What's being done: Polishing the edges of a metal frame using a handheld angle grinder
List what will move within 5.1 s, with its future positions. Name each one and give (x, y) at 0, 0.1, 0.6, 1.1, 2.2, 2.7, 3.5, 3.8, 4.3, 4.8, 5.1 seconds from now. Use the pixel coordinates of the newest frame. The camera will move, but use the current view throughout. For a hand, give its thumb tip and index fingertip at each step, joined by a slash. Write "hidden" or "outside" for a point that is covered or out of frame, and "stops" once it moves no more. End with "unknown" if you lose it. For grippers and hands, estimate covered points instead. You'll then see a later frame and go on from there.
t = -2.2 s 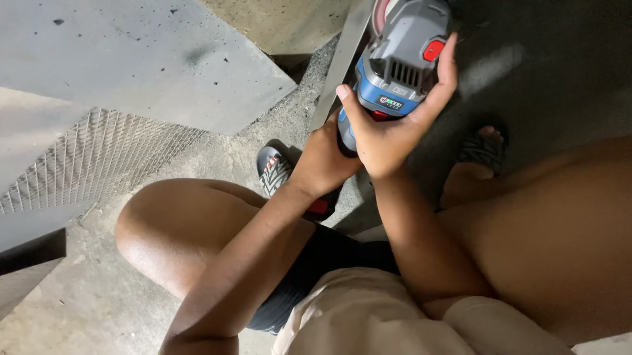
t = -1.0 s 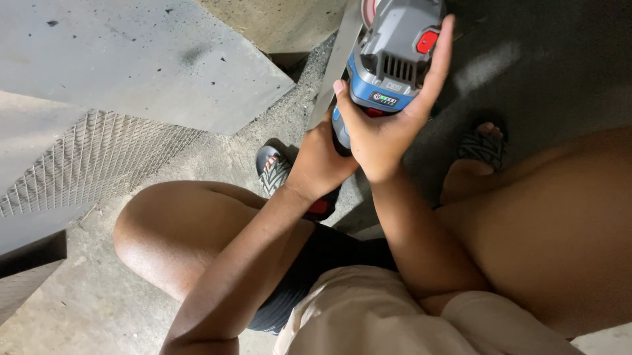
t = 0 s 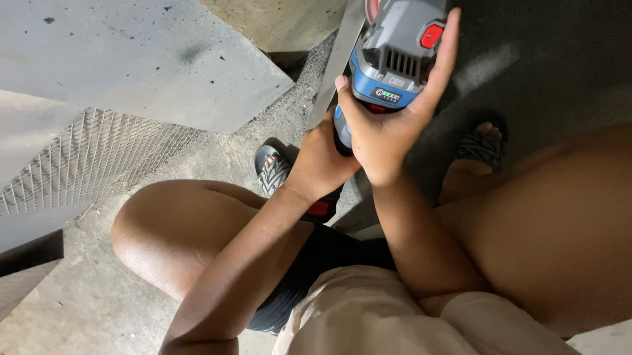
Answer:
right hand: (344, 80)/(449, 28) (345, 80)/(451, 28) (333, 82)/(445, 23) (329, 82)/(445, 20) (332, 78)/(447, 17) (335, 79)/(450, 21) (334, 78)/(450, 17) (338, 78)/(453, 16) (350, 83)/(461, 31) (346, 83)/(456, 31) (345, 84)/(453, 29)

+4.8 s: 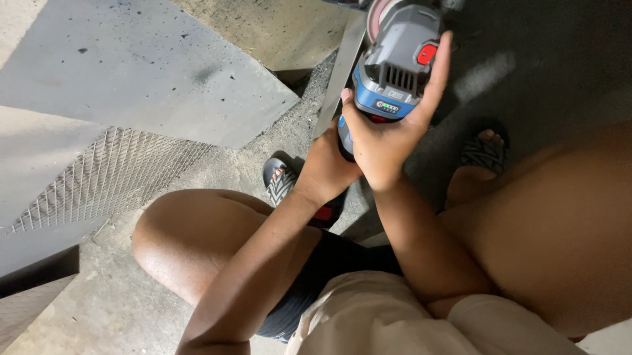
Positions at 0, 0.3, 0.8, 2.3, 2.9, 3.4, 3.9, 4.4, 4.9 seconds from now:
right hand: (347, 94)/(444, 46) (346, 95)/(441, 44) (347, 93)/(441, 40) (338, 87)/(437, 36) (337, 88)/(435, 33) (341, 89)/(439, 37) stops

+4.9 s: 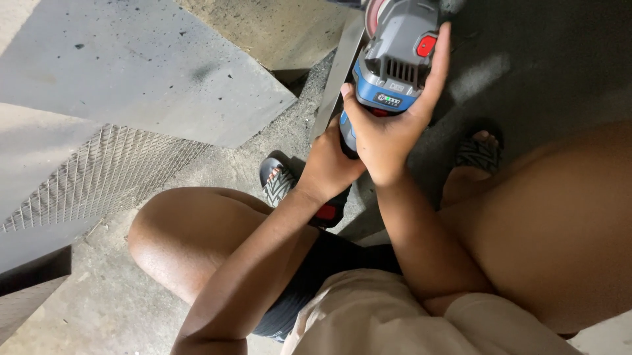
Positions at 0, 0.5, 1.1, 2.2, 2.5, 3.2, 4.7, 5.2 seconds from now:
right hand: (348, 89)/(441, 36) (341, 87)/(438, 33) (356, 94)/(450, 40) (354, 92)/(444, 37) (345, 88)/(440, 37) (346, 92)/(439, 39) (346, 98)/(441, 49) (408, 88)/(420, 59)

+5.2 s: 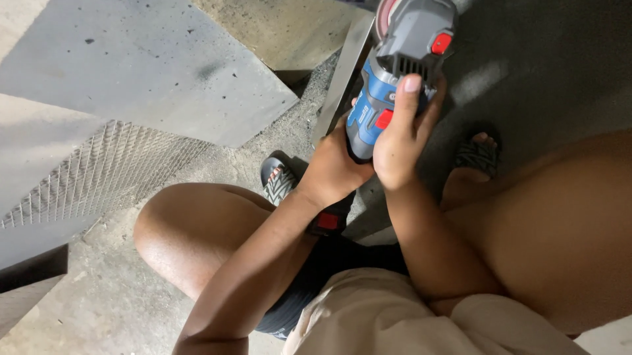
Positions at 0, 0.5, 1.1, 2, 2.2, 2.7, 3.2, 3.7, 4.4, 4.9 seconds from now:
blue and grey cordless angle grinder: (387, 97) (385, 93) (385, 92) (385, 92) (382, 94) (380, 96) (381, 97) (377, 99) (371, 99) (380, 99)
left hand: (381, 161)/(354, 111) (383, 163)/(354, 116) (382, 167)/(357, 125) (382, 169)/(362, 125) (381, 169)/(357, 125) (380, 167)/(348, 112) (376, 171)/(356, 126) (377, 165)/(353, 120) stops
right hand: (414, 85)/(425, 58) (408, 80)/(411, 56) (412, 77)/(413, 46) (418, 72)/(406, 48) (412, 75)/(413, 38) (409, 74)/(407, 34) (408, 76)/(416, 44) (404, 76)/(402, 40) (396, 79)/(402, 42) (409, 78)/(406, 50)

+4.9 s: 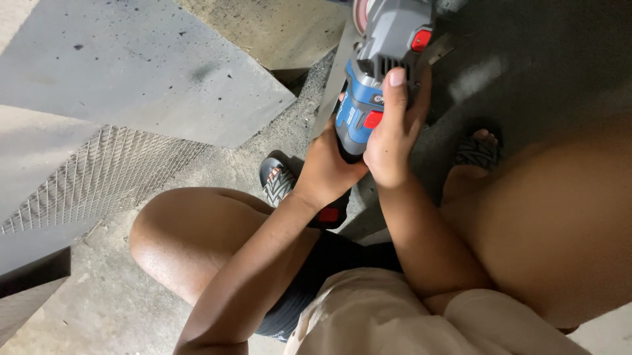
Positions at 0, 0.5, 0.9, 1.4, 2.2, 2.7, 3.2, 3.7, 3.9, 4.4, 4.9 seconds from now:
blue and grey cordless angle grinder: (372, 98) (373, 96) (365, 100) (375, 95) (374, 98) (371, 97) (376, 98) (365, 101) (371, 99) (365, 101) (358, 101)
right hand: (399, 76)/(397, 48) (399, 77)/(407, 49) (384, 80)/(396, 38) (404, 76)/(398, 50) (400, 77)/(400, 48) (394, 79)/(399, 50) (401, 79)/(399, 48) (386, 84)/(387, 53) (386, 77)/(397, 57) (385, 84)/(396, 54) (373, 84)/(385, 48)

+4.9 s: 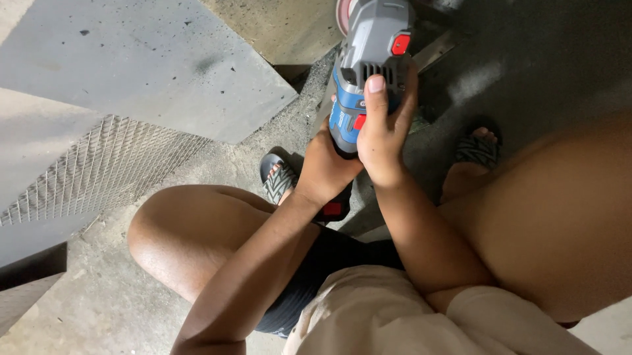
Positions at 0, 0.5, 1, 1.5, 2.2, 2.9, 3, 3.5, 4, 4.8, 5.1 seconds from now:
blue and grey cordless angle grinder: (358, 101) (366, 100) (371, 97) (358, 98) (352, 98) (366, 97) (368, 97) (376, 96) (375, 93) (366, 97) (371, 97)
right hand: (375, 83)/(386, 47) (383, 79)/(386, 48) (394, 78)/(399, 51) (371, 80)/(383, 50) (365, 81)/(379, 46) (387, 78)/(385, 60) (384, 80)/(395, 57) (350, 83)/(427, 42) (346, 78)/(420, 30) (337, 86)/(414, 24) (338, 83)/(422, 27)

